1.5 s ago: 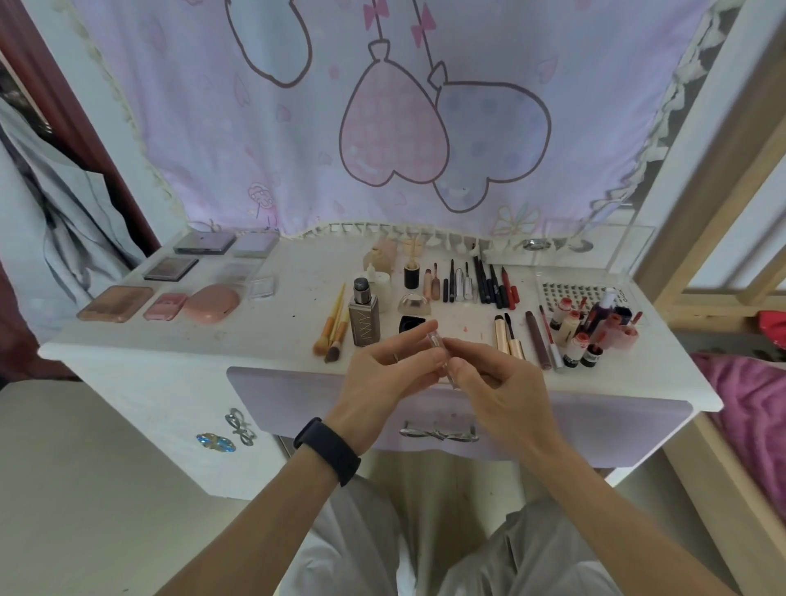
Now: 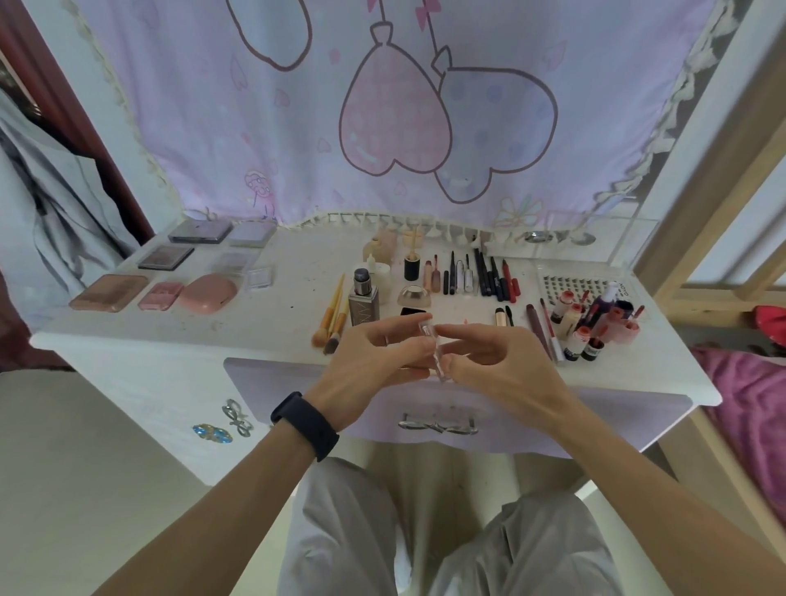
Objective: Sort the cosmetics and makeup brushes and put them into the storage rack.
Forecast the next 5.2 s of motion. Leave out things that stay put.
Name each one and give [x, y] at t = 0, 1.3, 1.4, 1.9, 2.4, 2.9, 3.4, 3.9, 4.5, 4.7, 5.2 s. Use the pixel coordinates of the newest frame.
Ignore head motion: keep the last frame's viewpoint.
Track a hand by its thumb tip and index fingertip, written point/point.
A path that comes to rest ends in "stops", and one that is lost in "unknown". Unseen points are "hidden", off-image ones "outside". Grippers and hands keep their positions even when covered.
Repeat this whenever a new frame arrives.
clear four-pan brown eyeshadow palette: [435, 350] [448, 332] [446, 332] [455, 337] [448, 334] [452, 328] [442, 331] [423, 315] [409, 363] [383, 376] [263, 311]
left hand: [434, 342]/[434, 319] [451, 331]/[450, 312] [450, 331]/[452, 315] [456, 337]/[461, 301] [447, 342]/[455, 298] [459, 346]/[456, 291] [449, 369]/[461, 295] [441, 328]/[436, 285] [437, 392]/[451, 311] [410, 397]/[418, 320] [296, 312]/[267, 289]
right hand: [444, 357]/[431, 324] [447, 357]/[445, 325] [446, 354]/[445, 323] [456, 349]/[444, 305] [445, 352]/[432, 289] [452, 351]/[443, 281] [449, 324]/[429, 310] [449, 297]/[433, 313] [436, 296]/[417, 330] [419, 289]/[389, 336] [421, 343]/[437, 313]

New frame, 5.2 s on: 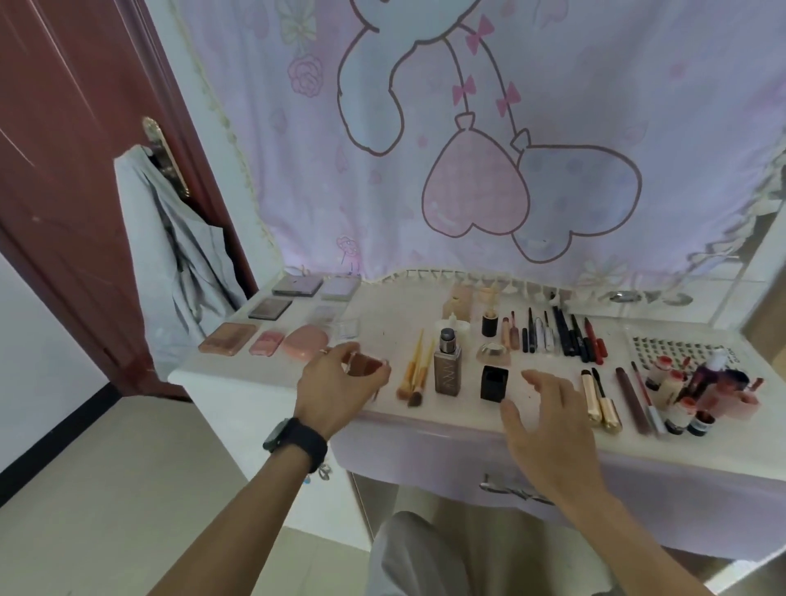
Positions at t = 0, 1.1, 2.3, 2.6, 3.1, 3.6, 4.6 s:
clear four-pan brown eyeshadow palette: [365, 366] [420, 298] stops
small clear square compact with white powder: [346, 328] [346, 328] hidden hidden [371, 328] [499, 339] [561, 408]
left hand: [388, 367]/[360, 343] [436, 299]/[408, 298] [367, 331]/[359, 333] [369, 338]/[373, 330] [384, 324]/[366, 315] [500, 352]/[488, 297] [568, 433]/[563, 385]
right hand: [505, 403]/[521, 374] [476, 390]/[523, 350] [477, 390]/[522, 352] [477, 390]/[522, 352] [476, 391]/[522, 353] [547, 337]/[517, 342] [564, 404]/[544, 405]

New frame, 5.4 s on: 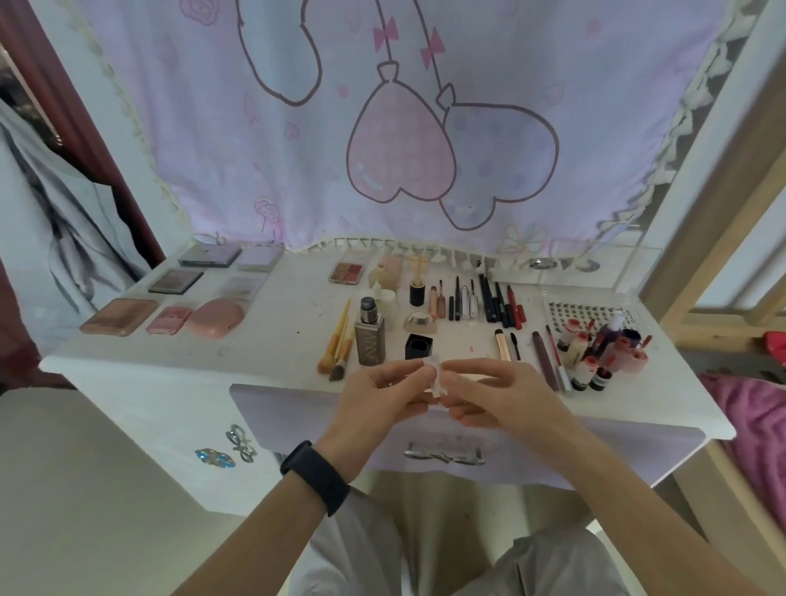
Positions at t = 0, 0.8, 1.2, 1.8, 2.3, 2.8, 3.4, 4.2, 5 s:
small clear square compact with white powder: [436, 380] [287, 408] [290, 326] [316, 309] [334, 299] stops
round pink mirrored powder compact: [216, 317] [216, 317] [216, 317] [216, 317] [216, 317] [216, 317] [244, 337] [329, 370] [418, 393]
left hand: [433, 370]/[433, 362] [309, 415]/[299, 371] [305, 323]/[288, 312] [323, 313]/[305, 298] [341, 304]/[325, 291] [275, 299]/[260, 282] [256, 352]/[246, 325] [323, 373]/[345, 355] [427, 386]/[430, 358]
right hand: [440, 371]/[436, 368] [333, 386]/[334, 383] [363, 416]/[364, 378] [364, 417]/[362, 376] [364, 419]/[363, 379] [364, 421]/[364, 379] [364, 419]/[364, 376] [384, 352]/[364, 371] [432, 396]/[423, 370]

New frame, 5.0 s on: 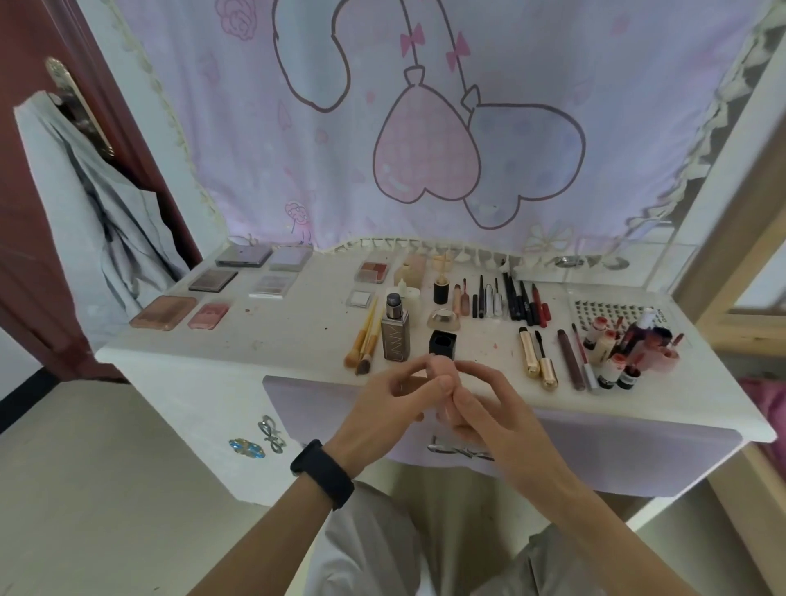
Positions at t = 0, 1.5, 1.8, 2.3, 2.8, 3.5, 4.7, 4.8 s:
round pink mirrored powder compact: [443, 385] [464, 395] [461, 395] [441, 406] [310, 402] [321, 337] [330, 341] [330, 341]
left hand: [452, 378]/[454, 352] [488, 409]/[463, 364] [482, 417]/[457, 367] [466, 436]/[454, 365] [343, 430]/[332, 383] [338, 331]/[316, 347] [281, 313]/[271, 298] [279, 308]/[272, 289]
right hand: [457, 387]/[448, 363] [523, 354]/[494, 385] [531, 356]/[495, 382] [497, 354]/[465, 379] [406, 410]/[403, 389] [390, 403]/[390, 374] stops

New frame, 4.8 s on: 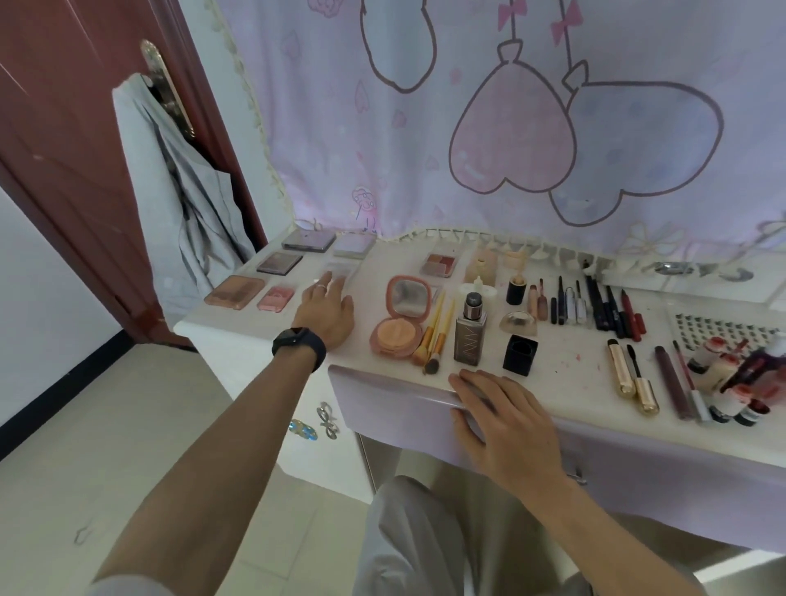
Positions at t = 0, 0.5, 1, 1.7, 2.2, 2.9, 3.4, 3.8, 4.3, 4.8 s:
white nine-pan eyeshadow palette: [335, 273] [342, 293] [334, 304] [449, 315] [615, 401] [601, 399] [583, 388] [550, 402] [482, 437] [348, 391]
left hand: [346, 297]/[338, 276] [353, 305]/[334, 304] [343, 314]/[323, 303] [451, 348]/[425, 303] [631, 426]/[585, 338] [612, 440]/[594, 351] [589, 401]/[572, 347] [537, 385]/[541, 369] [497, 475]/[484, 386] [376, 411]/[357, 346]
right hand: [460, 406]/[460, 378] [457, 407]/[458, 376] [458, 405]/[461, 375] [532, 377]/[504, 373] [610, 411]/[604, 422] [596, 409]/[580, 378] [586, 416]/[575, 366] [636, 380]/[575, 365] [546, 394]/[501, 412] [412, 354]/[383, 377]

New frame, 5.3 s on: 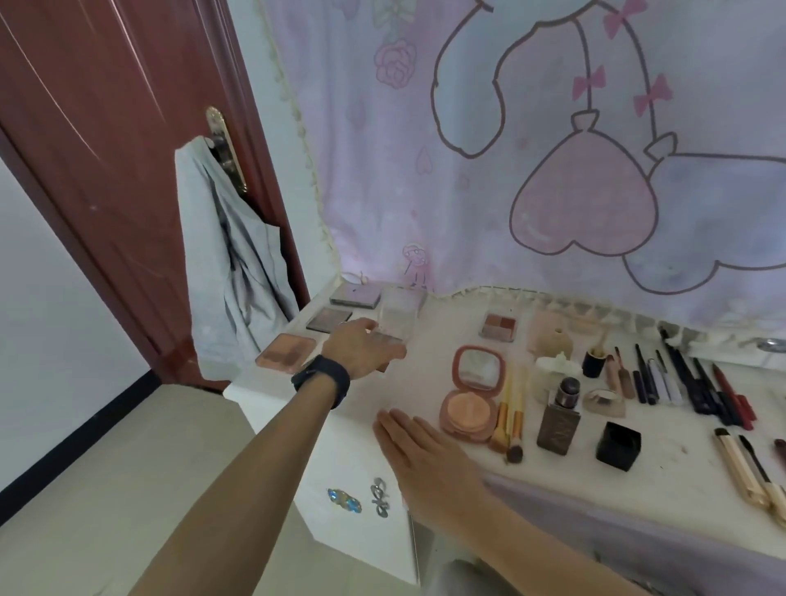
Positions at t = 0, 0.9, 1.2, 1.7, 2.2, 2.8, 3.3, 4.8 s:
white nine-pan eyeshadow palette: [387, 340] [436, 330] [450, 320] stops
pale lavender square makeup case: [403, 301] [403, 301] [403, 301] [403, 301] [404, 307] [395, 339] [464, 380] [708, 572]
left hand: [404, 348]/[375, 324] [448, 348]/[424, 309] [465, 334]/[438, 305] [466, 331]/[443, 307] [417, 319]/[403, 322] [408, 346]/[388, 330] [473, 416]/[447, 355] outside/[741, 516]
right hand: [397, 470]/[378, 418] [403, 453]/[386, 425] [405, 453]/[385, 428] [406, 453]/[385, 427] [404, 464]/[384, 427] [405, 496]/[386, 433] [540, 447]/[504, 437] [749, 585]/[702, 551]

